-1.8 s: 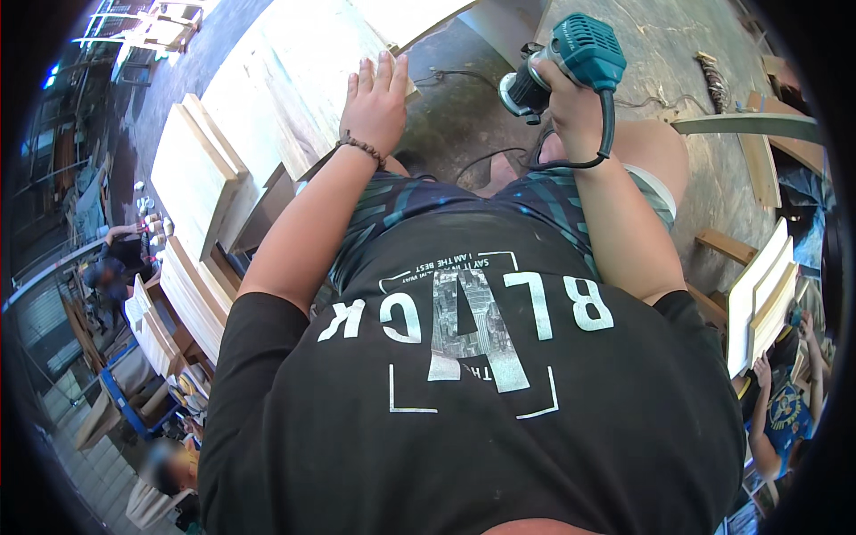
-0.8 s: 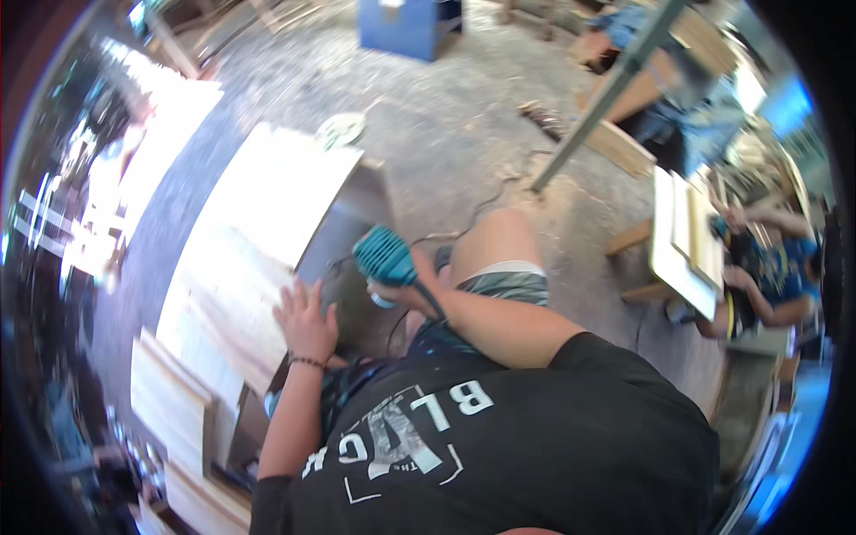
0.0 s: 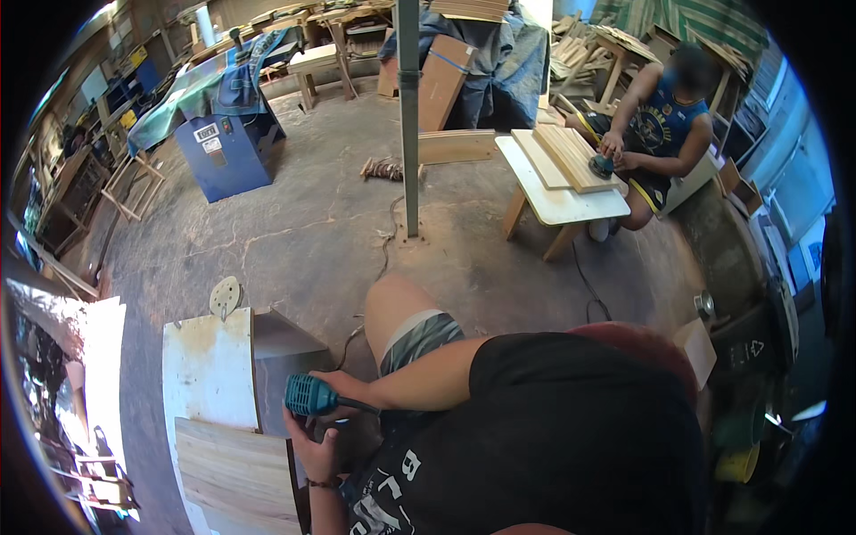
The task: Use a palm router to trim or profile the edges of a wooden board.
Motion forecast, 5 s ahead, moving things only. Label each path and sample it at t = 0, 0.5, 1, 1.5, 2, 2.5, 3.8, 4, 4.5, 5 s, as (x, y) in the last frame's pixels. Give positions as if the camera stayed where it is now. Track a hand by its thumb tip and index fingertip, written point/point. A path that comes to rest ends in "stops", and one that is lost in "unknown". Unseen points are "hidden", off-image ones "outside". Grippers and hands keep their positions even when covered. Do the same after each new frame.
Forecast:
teal corded palm router: (310, 397) (307, 413) (301, 420) (308, 380) (310, 386) (271, 393) (219, 413) (208, 415) (170, 410) (156, 411)
left hand: (334, 430)/(286, 401) (341, 414)/(285, 405) (333, 417)/(277, 414) (317, 411)/(280, 390) (317, 413)/(281, 392) (241, 478)/(215, 483) (245, 481)/(215, 488) (245, 479)/(211, 481) (251, 481)/(214, 482) (254, 482)/(216, 483)
right hand: (319, 420)/(303, 389) (314, 417)/(297, 398) (313, 426)/(290, 406) (315, 410)/(293, 399) (320, 425)/(290, 396) (283, 425)/(268, 413) (237, 441)/(222, 431) (220, 438)/(213, 433) (184, 434)/(181, 428) (156, 417)/(162, 420)

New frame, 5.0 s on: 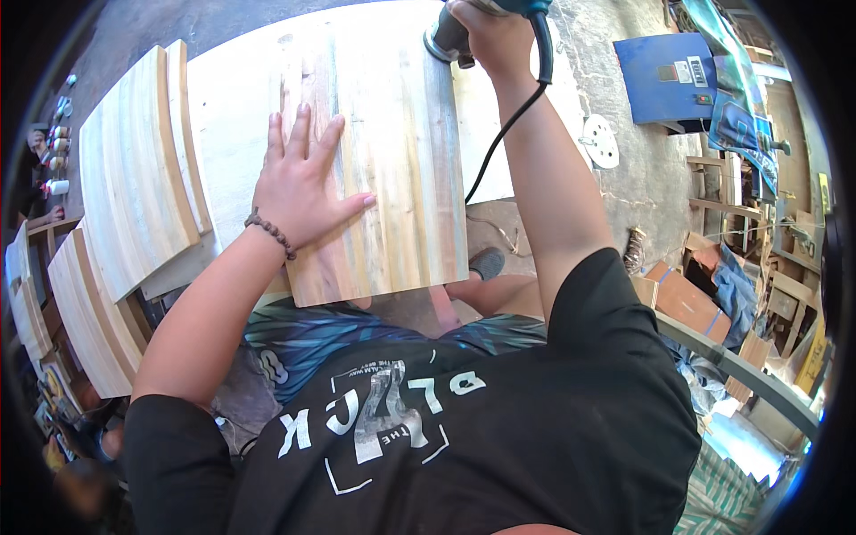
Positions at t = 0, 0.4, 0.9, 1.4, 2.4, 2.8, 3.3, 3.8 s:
teal corded palm router: (475, 16) outside (550, 191) (522, 229) (586, 291) (556, 277) (587, 321) (575, 312)
laminated wooden board: (374, 154) (373, 162) (386, 180) (394, 192) (412, 221) (492, 251) (501, 248) (501, 248)
left hand: (364, 197)/(339, 121) (359, 191)/(334, 118) (360, 178)/(334, 110) unknown
right hand: (461, 11)/(453, 21) outside (496, 203)/(514, 165) (467, 244)/(481, 216) (561, 286)/(580, 274) (578, 278)/(569, 258) (568, 306)/(597, 291) (569, 310)/(590, 294)

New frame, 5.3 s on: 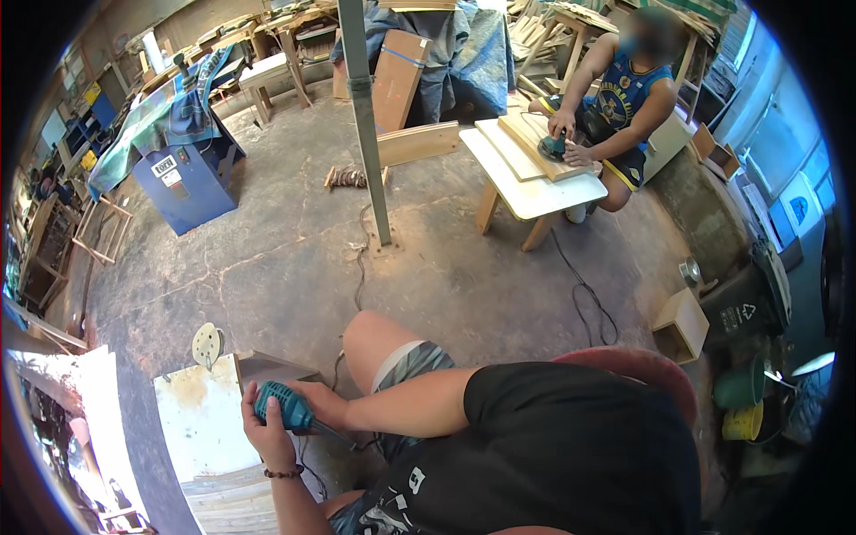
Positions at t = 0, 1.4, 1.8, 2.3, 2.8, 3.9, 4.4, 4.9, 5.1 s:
teal corded palm router: (284, 407) hidden (299, 402) (300, 403) (299, 409) hidden (301, 395) (305, 416) (304, 421)
left hand: (270, 399)/(255, 383) (607, 396)/(675, 405) (615, 362)/(609, 342) (592, 365)/(574, 362) (593, 364)/(571, 362) (364, 388)/(357, 368) (303, 496)/(279, 473) (243, 451)/(219, 429) (229, 448)/(205, 433)
right hand: (289, 424)/(276, 393) (314, 432)/(300, 400) (322, 422)/(309, 390) (326, 425)/(313, 394) (327, 428)/(314, 398) (309, 421)/(300, 393) (309, 418)/(299, 381) (315, 430)/(304, 401) (317, 439)/(302, 406)

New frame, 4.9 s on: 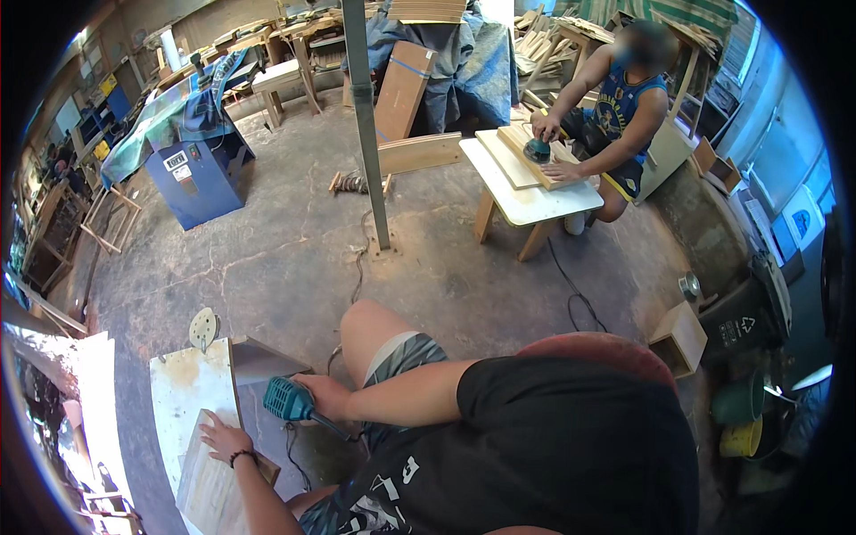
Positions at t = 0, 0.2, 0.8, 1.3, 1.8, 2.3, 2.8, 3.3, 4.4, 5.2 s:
teal corded palm router: (289, 400) (287, 404) (284, 401) (287, 396) (287, 397) (286, 396) (278, 404) (281, 403) (301, 450) (254, 431)
laminated wooden board: (221, 481) (216, 479) (215, 483) (218, 483) (220, 480) (222, 477) (226, 479) (249, 489) (236, 534) (243, 500)
left hand: (228, 434)/(207, 411) (216, 431)/(194, 415) (208, 435)/(190, 425) (210, 434)/(190, 424) unknown
right hand: (297, 415)/(289, 385) (299, 423)/(287, 390) (295, 419)/(285, 387) (298, 419)/(289, 389) (297, 417)/(288, 388) (298, 418)/(288, 385) (292, 424)/(280, 393) (288, 396)/(281, 395) (315, 466)/(293, 450) (268, 456)/(239, 438)

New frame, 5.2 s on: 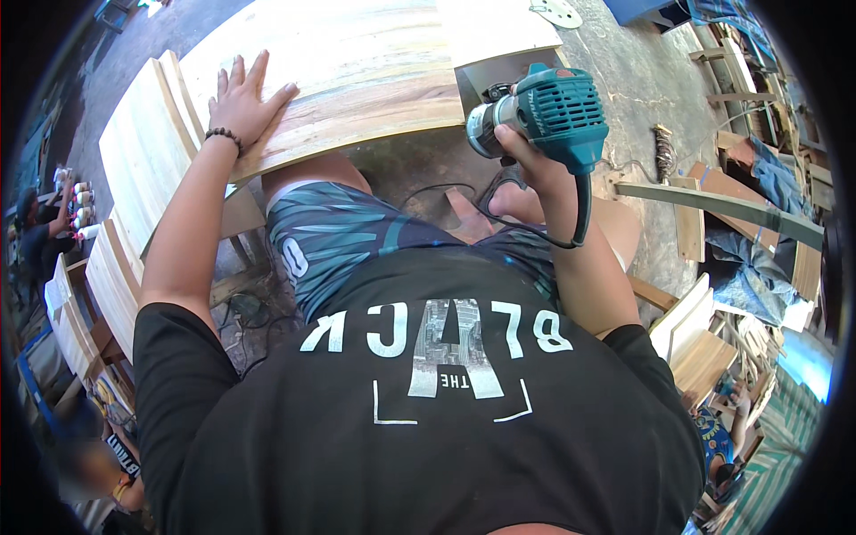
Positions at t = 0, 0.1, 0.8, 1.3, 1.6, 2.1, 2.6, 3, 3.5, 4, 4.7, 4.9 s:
teal corded palm router: (542, 118) (537, 108) (525, 96) (508, 34) outside outside outside (518, 37) (512, 55) (566, 134) (598, 128) (589, 130)
laminated wooden board: (348, 78) (352, 79) (350, 87) (353, 89) (352, 87) (358, 82) (352, 83) (359, 75) (358, 85) (366, 59) (346, 37) (339, 39)
left hand: (293, 91)/(264, 54) (295, 90)/(265, 52) (297, 91)/(271, 52) (299, 97)/(276, 52) (301, 99)/(276, 52) (299, 103)/(275, 54) (308, 105)/(279, 57) (337, 154)/(333, 78) (330, 148)/(335, 75) (347, 126)/(334, 57) (360, 32)/(297, 26) (305, 66)/(263, 46)
right hand: (496, 133)/(516, 88) (494, 129)/(507, 85) (481, 120)/(491, 73) (468, 52)/(480, 14) (448, 6)/outside outside outside (481, 49)/(489, 38) (463, 65)/(465, 58) (522, 137)/(539, 102) (567, 126)/(591, 101) (550, 133)/(578, 98)

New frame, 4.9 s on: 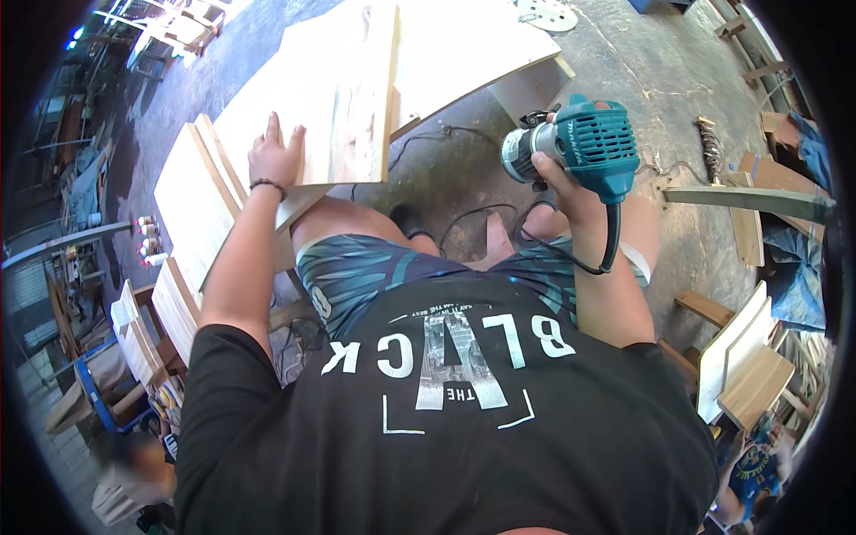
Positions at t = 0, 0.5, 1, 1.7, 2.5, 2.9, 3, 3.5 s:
teal corded palm router: (575, 147) (507, 122) (469, 118) (431, 49) outside outside outside (460, 40)
laminated wooden board: (334, 96) (355, 101) (354, 103) (354, 106) (344, 97) (349, 95) (349, 94) (360, 100)
left hand: (308, 128)/(271, 112) (338, 137)/(293, 111) unknown
right hand: (532, 159)/(556, 113) (468, 155)/(468, 106) (436, 154)/(428, 110) (403, 86)/(399, 53) outside outside outside (422, 69)/(423, 48)

